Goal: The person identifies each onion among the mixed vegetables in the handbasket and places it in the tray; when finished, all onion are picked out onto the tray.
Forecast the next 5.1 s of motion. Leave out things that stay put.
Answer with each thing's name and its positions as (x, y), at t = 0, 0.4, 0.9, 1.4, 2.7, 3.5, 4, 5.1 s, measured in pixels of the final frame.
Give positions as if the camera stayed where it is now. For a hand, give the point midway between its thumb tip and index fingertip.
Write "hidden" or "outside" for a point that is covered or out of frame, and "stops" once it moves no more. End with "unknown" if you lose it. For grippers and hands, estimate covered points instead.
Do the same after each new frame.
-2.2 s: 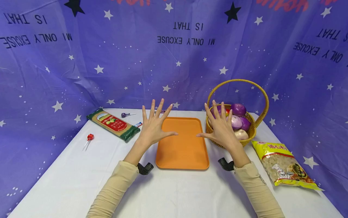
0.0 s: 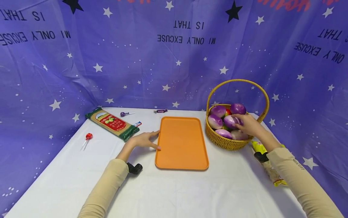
pale purple onion: (232, 122) (232, 121) (229, 117) (205, 121) (168, 118) stops
right hand: (233, 121) (232, 121) (230, 118) (206, 122) (167, 119) (172, 116) (197, 112) (215, 119)

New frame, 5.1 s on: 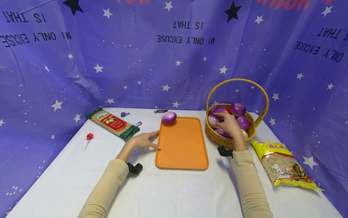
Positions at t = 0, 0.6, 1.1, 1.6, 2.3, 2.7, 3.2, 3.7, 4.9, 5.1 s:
purple and white onion: (214, 121) (214, 113) (203, 113) (191, 120) (187, 119) stops
right hand: (215, 119) (214, 111) (202, 113) (189, 120) (185, 118) (188, 118) (202, 118) (216, 114) stops

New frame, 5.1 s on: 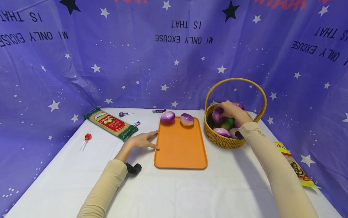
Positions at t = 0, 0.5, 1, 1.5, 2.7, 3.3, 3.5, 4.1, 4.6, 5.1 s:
round purple onion: (218, 115) (219, 113) (213, 112) (197, 121) (170, 126) stops
right hand: (216, 114) (217, 112) (213, 110) (196, 119) (169, 125) (185, 126) (195, 125) (229, 113) (233, 109) (234, 108)

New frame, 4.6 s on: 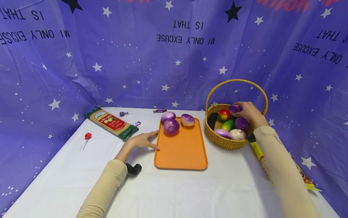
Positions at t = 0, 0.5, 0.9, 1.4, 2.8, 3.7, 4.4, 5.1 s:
deep purple onion: (235, 110) (236, 109) (235, 108) (222, 107) (187, 129) (185, 137) stops
right hand: (234, 110) (235, 109) (234, 107) (223, 105) (186, 128) (199, 119) (215, 127) (220, 132)

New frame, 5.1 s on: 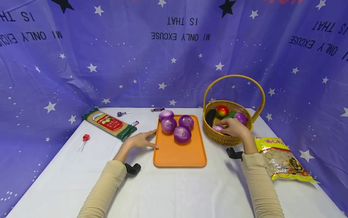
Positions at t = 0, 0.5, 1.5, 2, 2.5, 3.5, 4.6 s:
lilac onion: (219, 129) (220, 124) (174, 132) (168, 139) (172, 138) stops
right hand: (217, 128) (219, 121) (173, 131) (167, 139) (171, 140) (206, 129) (231, 132)

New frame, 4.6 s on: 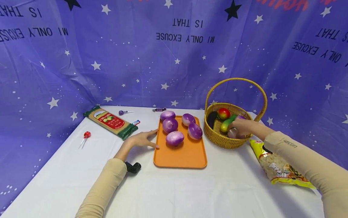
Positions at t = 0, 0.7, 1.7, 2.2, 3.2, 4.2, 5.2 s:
cream white onion: (234, 133) (234, 125) (196, 141) (191, 140) (188, 141) stops
violet onion: (241, 119) (241, 119) (241, 119) (241, 119) (239, 123) (239, 124) (222, 123)
right hand: (232, 134) (231, 126) (192, 143) (189, 140) (229, 126) (234, 123) (222, 122)

